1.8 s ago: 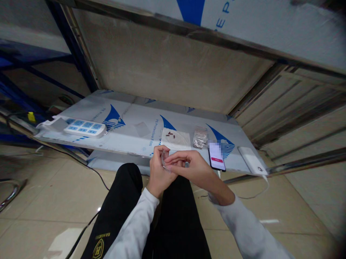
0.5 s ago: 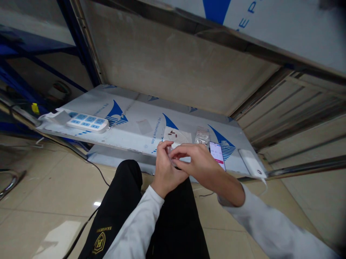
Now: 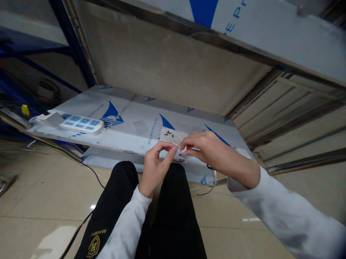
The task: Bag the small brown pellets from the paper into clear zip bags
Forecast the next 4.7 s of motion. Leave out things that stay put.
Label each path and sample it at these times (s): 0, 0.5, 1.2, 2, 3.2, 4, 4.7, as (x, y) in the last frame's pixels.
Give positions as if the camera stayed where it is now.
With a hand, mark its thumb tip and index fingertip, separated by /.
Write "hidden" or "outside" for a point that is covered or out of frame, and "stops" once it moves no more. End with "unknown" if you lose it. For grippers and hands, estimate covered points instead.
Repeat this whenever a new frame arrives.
clear zip bag with pellets: (178, 155) (179, 156) (180, 161) (182, 166) (200, 138) hidden hidden
small clear zip bag: (141, 128) (141, 128) (141, 128) (141, 128) (142, 128) (155, 159) (155, 168)
left hand: (176, 150)/(175, 148) (176, 149)/(174, 148) (179, 154)/(178, 154) (180, 159)/(185, 161) (139, 130)/(137, 130) (139, 164)/(137, 170) (161, 175)/(161, 175)
right hand: (183, 151)/(180, 154) (186, 153)/(187, 144) (185, 155)/(184, 155) (189, 162)/(188, 163) (197, 150)/(197, 146) (162, 165)/(172, 147) (165, 173)/(163, 167)

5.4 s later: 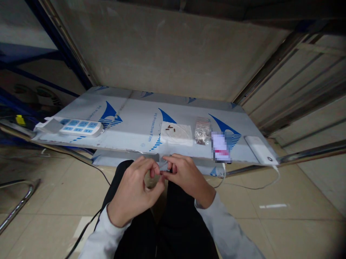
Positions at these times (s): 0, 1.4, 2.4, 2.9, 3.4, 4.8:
small clear zip bag: (162, 168) (170, 144) (159, 159) (156, 159) (155, 159) (156, 156)
left hand: (160, 177)/(159, 175) (171, 160)/(165, 139) (170, 159)/(164, 156) (168, 159)/(163, 158) (167, 158)/(162, 157) (168, 156)/(163, 154)
right hand: (161, 172)/(161, 168) (185, 146)/(183, 145) (177, 138)/(175, 137) (176, 130)/(177, 131) (172, 132)/(171, 130) (172, 127)/(171, 127)

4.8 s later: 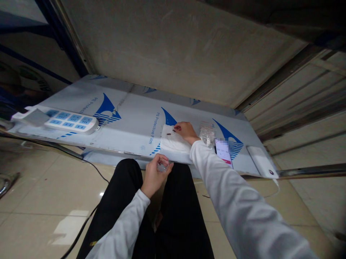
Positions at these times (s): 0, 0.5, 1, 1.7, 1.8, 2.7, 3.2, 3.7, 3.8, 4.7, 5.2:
small clear zip bag: (162, 166) (162, 163) (169, 163) (157, 162) (161, 159) (194, 170) (183, 192) (183, 191) (184, 190) (183, 183) (163, 170)
small brown pellet: (169, 135) (169, 135) (169, 135) (167, 132) (164, 147) hidden hidden hidden hidden hidden hidden
left hand: (172, 164)/(167, 161) (171, 161)/(167, 158) (173, 162)/(174, 157) (165, 158)/(160, 155) (167, 159)/(163, 155) (192, 162)/(187, 159) (184, 183)/(180, 178) (185, 184)/(181, 180) (184, 183)/(181, 180) (180, 176)/(180, 173) (159, 165)/(157, 164)
right hand: (176, 130)/(174, 129) (173, 130)/(171, 130) (169, 162)/(169, 163) (167, 136)/(165, 134) (165, 146)/(165, 143) (198, 172)/(197, 156) (186, 183)/(182, 177) (188, 184)/(183, 183) (189, 182)/(183, 184) (191, 175)/(186, 174) (205, 137)/(209, 119)

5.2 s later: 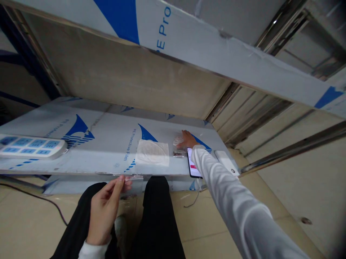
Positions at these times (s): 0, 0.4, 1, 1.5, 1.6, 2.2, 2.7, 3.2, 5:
small clear zip bag: (131, 184) (125, 186) (125, 186) (125, 187) (124, 186) (129, 182) (135, 183) (149, 184) hidden
bunch of filled clear zip bags: (180, 145) (180, 143) (180, 137) (180, 132) (180, 131) (184, 121) (141, 183) (152, 182) (188, 129)
left hand: (125, 179)/(127, 179) (117, 180)/(119, 180) (117, 179)/(118, 181) (116, 179)/(118, 181) (115, 179)/(117, 181) (120, 177)/(123, 176) (132, 173)/(143, 172) (151, 179)/(149, 172) (136, 167)/(134, 166)

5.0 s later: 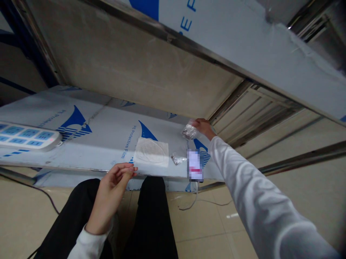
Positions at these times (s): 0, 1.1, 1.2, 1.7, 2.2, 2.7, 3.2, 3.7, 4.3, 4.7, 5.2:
bunch of filled clear zip bags: (190, 130) (197, 157) (196, 158) (175, 153) (105, 141) (112, 139) (114, 139) (103, 142) stops
clear zip bag with pellets: (179, 158) (186, 161) (185, 161) hidden hidden hidden hidden hidden hidden hidden hidden
clear zip bag with pellets: hidden hidden hidden hidden hidden hidden (104, 143) (128, 160) (136, 171) (137, 177) (142, 169)
left hand: (134, 168)/(132, 166) (179, 159)/(178, 156) (179, 159)/(179, 156) (177, 143)/(179, 140) (61, 167)/(67, 169) (107, 144)/(107, 137) (104, 140)/(103, 141) (127, 157)/(128, 163) (135, 161)/(134, 162) (141, 168)/(139, 170) (136, 170)/(136, 173)
right hand: (192, 124)/(192, 125) (202, 150)/(202, 151) (201, 151)/(200, 151) (179, 144)/(179, 145) (108, 132)/(112, 127) (135, 169)/(138, 163) (139, 187)/(141, 179) (140, 158)/(137, 153) (143, 166)/(134, 162) (140, 170)/(138, 170) (148, 171)/(145, 165)

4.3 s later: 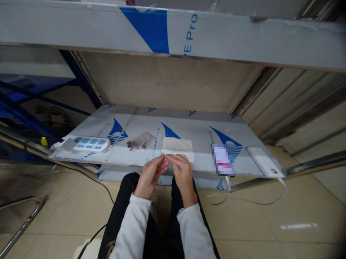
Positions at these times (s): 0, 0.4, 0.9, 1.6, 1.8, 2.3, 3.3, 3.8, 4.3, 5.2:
clear zip bag with pellets: (167, 163) (168, 169) (171, 162) (170, 169) (183, 179) (195, 239) (178, 145) (177, 144) (185, 139) (183, 142)
bunch of small brown pellets: hidden hidden hidden hidden hidden (192, 240) (177, 160) (174, 147) stops
left hand: (164, 156)/(164, 157) (170, 162)/(169, 163) (167, 162)/(167, 165) (157, 149)/(161, 158) (153, 153)/(157, 162) (154, 189)/(158, 196) (157, 142)/(157, 144) (149, 136)/(148, 136) (150, 139)/(143, 138) (150, 136)/(143, 138)
right hand: (172, 160)/(164, 156) (170, 163)/(168, 163) (177, 164)/(173, 158) (168, 165)/(170, 155) (181, 165)/(183, 155) (191, 200)/(192, 178) (175, 147)/(177, 139) (181, 148)/(178, 146) (182, 141)/(183, 135) (175, 157)/(173, 158)

